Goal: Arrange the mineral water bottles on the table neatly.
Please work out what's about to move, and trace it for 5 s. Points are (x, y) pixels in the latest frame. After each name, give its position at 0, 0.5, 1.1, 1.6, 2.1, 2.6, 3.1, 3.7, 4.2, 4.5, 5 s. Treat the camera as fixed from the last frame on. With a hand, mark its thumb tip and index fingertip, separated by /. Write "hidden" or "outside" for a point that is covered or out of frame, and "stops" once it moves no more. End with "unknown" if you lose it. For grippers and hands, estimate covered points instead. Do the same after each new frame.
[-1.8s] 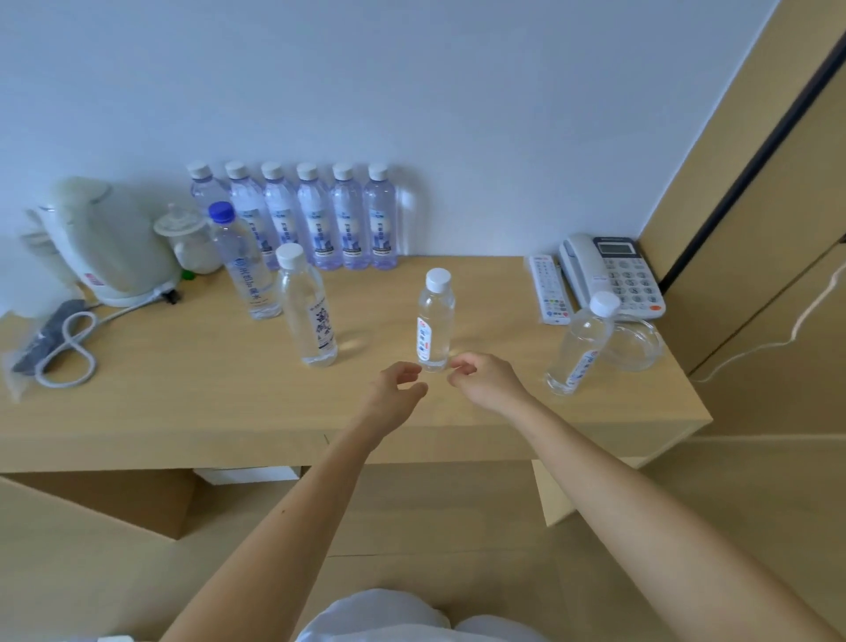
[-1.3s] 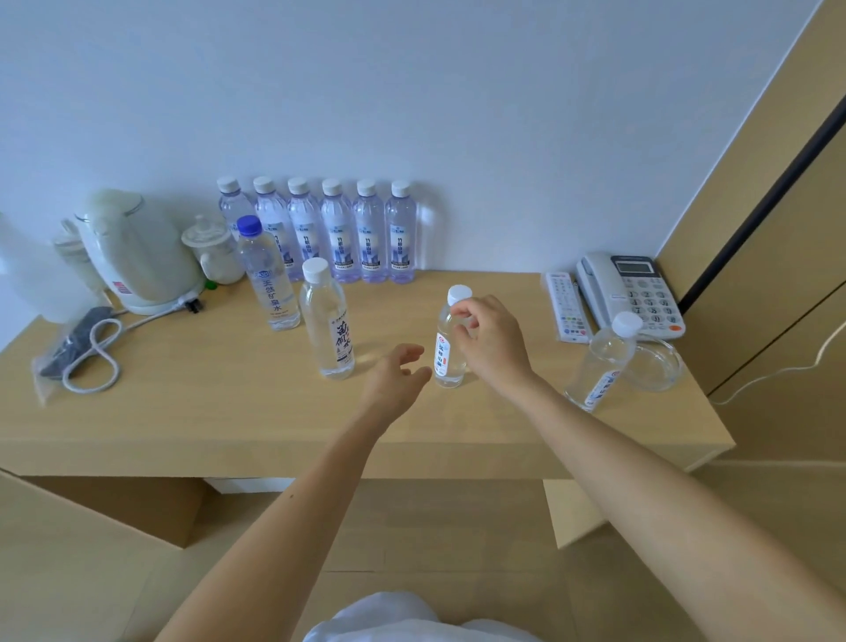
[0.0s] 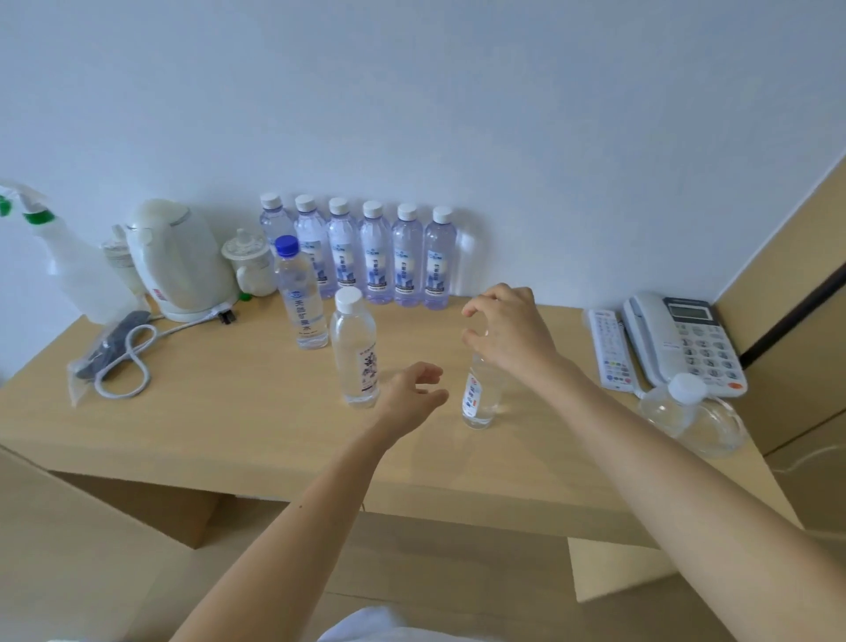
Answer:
white-capped bottle with calligraphy label: (356, 349) (356, 349) (352, 347) (391, 327) (483, 283) (481, 255) (469, 253) stops
left hand: (445, 391)/(440, 371) (452, 389)/(447, 366) (344, 376)/(323, 359) (406, 350)/(383, 328) (493, 305)/(476, 285) (477, 276)/(471, 269) (468, 279)/(462, 274) (452, 279)/(450, 268) (332, 313)/(337, 305) (293, 319)/(301, 314) (317, 314)/(301, 292)
right hand: (465, 325)/(464, 308) (438, 331)/(436, 309) (332, 314)/(328, 286) (371, 271)/(386, 268) (477, 244)/(486, 238) (477, 226)/(483, 217) (462, 226)/(467, 214) (468, 263)/(471, 256) (326, 255)/(337, 241) (270, 255)/(286, 227) (282, 236)/(299, 235)

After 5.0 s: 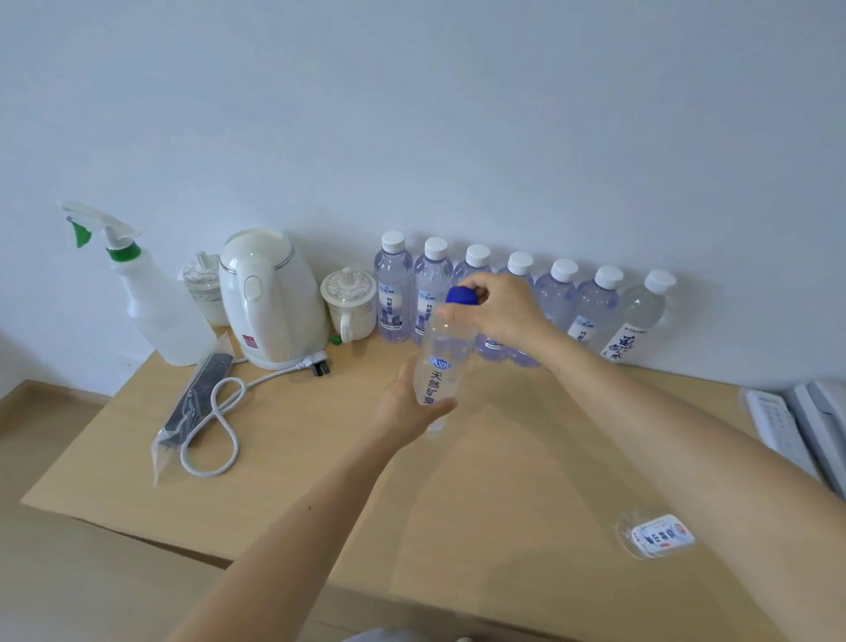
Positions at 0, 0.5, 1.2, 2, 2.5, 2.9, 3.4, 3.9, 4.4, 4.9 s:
blue-capped water bottle: (444, 360) (515, 372) (705, 351) (659, 334) stops
small white-capped bottle with white label: (665, 533) (665, 533) (665, 533) (665, 533) (665, 533) (665, 533) (676, 511) (746, 479) (731, 443) (705, 352)
left hand: (457, 399)/(429, 361) (530, 414)/(495, 382) (698, 389)/(685, 369) (686, 374)/(663, 344) (664, 397)/(655, 381) (667, 446)/(682, 444) (689, 561)/(655, 489) (828, 565)/(758, 508) (778, 499)/(728, 456) (739, 391)/(712, 368)
right hand: (437, 310)/(453, 306) (526, 293)/(531, 301) (727, 307)/(742, 295) (681, 295)/(685, 283) (720, 328)/(717, 294) (738, 432)/(721, 421) (732, 505)/(726, 472) (838, 407)/(820, 385) (820, 392)/(803, 366) (750, 313)/(747, 293)

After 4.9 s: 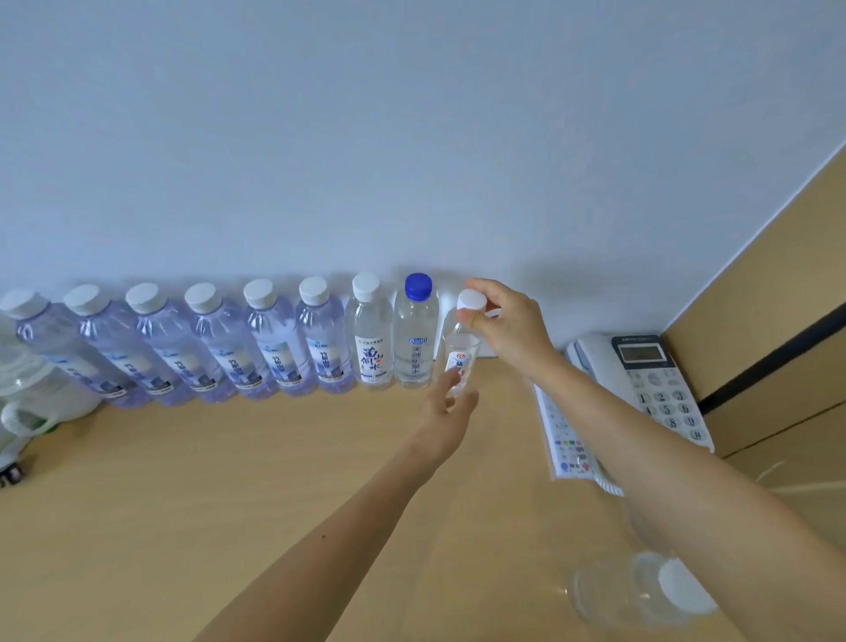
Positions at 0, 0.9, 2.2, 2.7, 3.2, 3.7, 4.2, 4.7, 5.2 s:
small white-capped bottle with white label: (637, 588) (637, 588) (646, 599) (651, 534) (610, 496) (538, 356) (497, 328) (499, 329) (506, 351)
left hand: (472, 391)/(460, 366) (470, 371)/(456, 349) (609, 620)/(612, 556) (703, 615)/(657, 558) (626, 535)/(587, 490) (526, 384)/(515, 369) (492, 355)/(476, 346) (493, 364)/(482, 347) (381, 522)/(384, 495)
right hand: (457, 309)/(460, 284) (453, 305)/(452, 289) (647, 599)/(638, 563) (667, 453)/(658, 417) (620, 448)/(607, 405) (529, 338)/(531, 307) (487, 313)/(487, 290) (499, 318)/(500, 279) (440, 465)/(424, 447)

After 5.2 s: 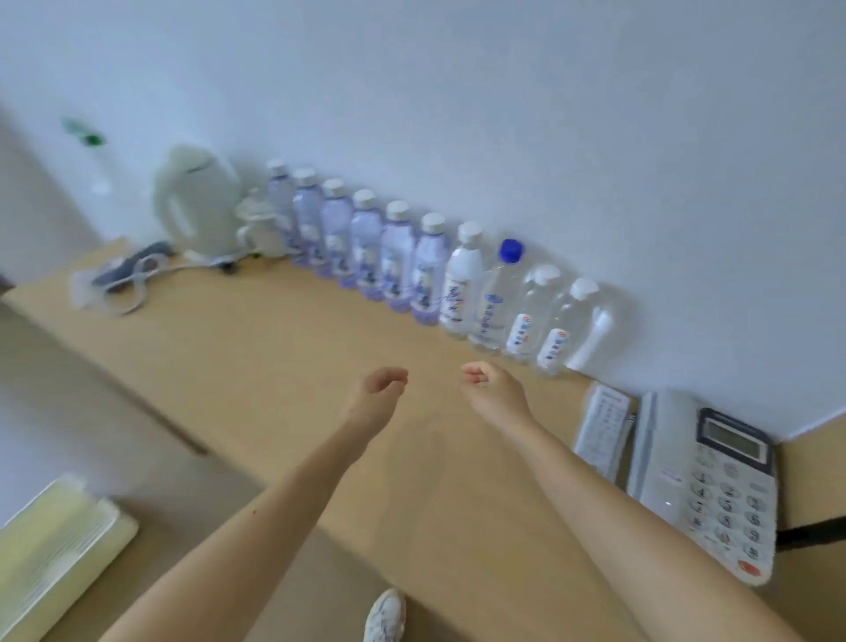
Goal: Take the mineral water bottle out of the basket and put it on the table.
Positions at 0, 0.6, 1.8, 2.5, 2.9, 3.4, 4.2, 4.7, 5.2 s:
clear bottle with green-and-white cap: hidden hidden hidden outside outside outside (23, 306) (168, 281) (144, 281)
clear bottle with green-and-white cap: hidden hidden outside outside outside outside (61, 340) (193, 312) (192, 323)
left hand: (398, 388)/(412, 377) outside outside outside outside outside (13, 275)/(38, 246) (169, 249)/(195, 222) outside
right hand: (461, 381)/(459, 368) outside outside outside outside outside (64, 299)/(86, 277) (190, 273)/(222, 246) (14, 359)/(80, 331)

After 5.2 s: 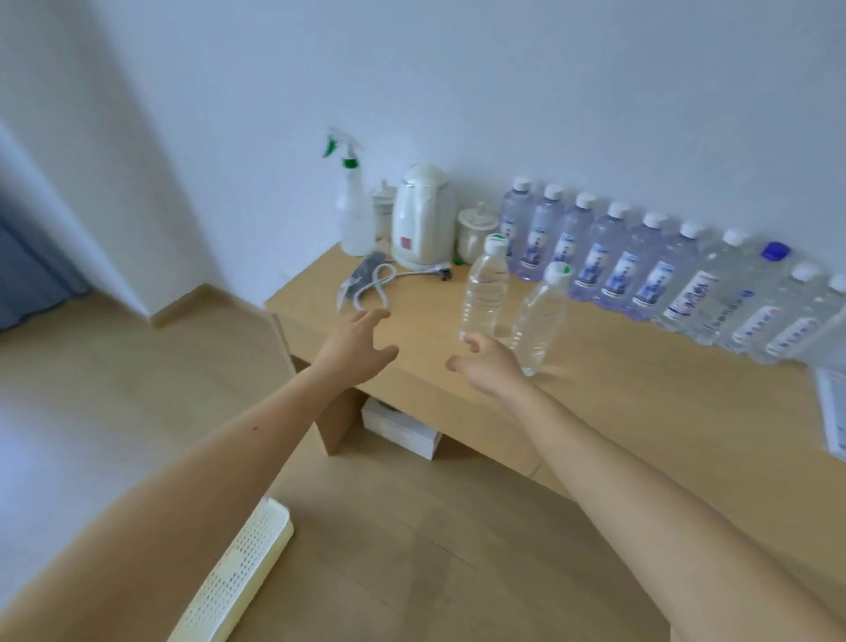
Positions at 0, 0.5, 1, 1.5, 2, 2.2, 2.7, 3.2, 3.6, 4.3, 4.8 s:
clear ribbed bottle with white cap: outside outside outside outside outside outside outside (215, 520) (491, 394) (649, 377) (637, 371)
white-capped bottle with red-and-white label: outside outside outside outside outside outside outside (301, 518) (553, 437) (725, 409) (706, 417)
left hand: (397, 344)/(389, 306) outside outside outside outside outside outside (214, 497)/(220, 472) (517, 375)/(522, 349) (698, 353)/(696, 332) (681, 351)/(687, 308)
right hand: (446, 356)/(461, 333) outside outside outside outside outside outside (287, 492)/(295, 470) (556, 403)/(567, 380) (743, 370)/(749, 356) (733, 368)/(725, 328)

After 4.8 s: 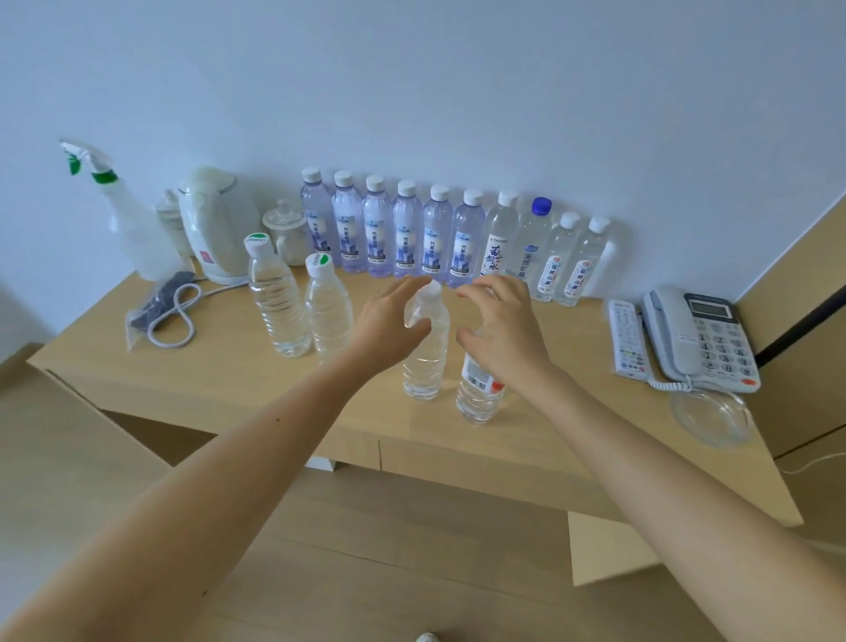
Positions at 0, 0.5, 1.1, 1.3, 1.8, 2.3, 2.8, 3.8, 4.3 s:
clear bottle with red cap: outside outside outside outside outside outside outside (53, 356) (168, 288)
clear bottle with red cap: outside outside outside outside outside outside outside (166, 374) (242, 322)
left hand: (426, 319)/(428, 276) outside outside outside outside outside outside (67, 305)/(77, 290) (186, 263)/(201, 252)
right hand: (466, 326)/(458, 289) (53, 533)/(47, 480) outside outside outside outside outside (141, 348)/(150, 330) (239, 295)/(245, 278)

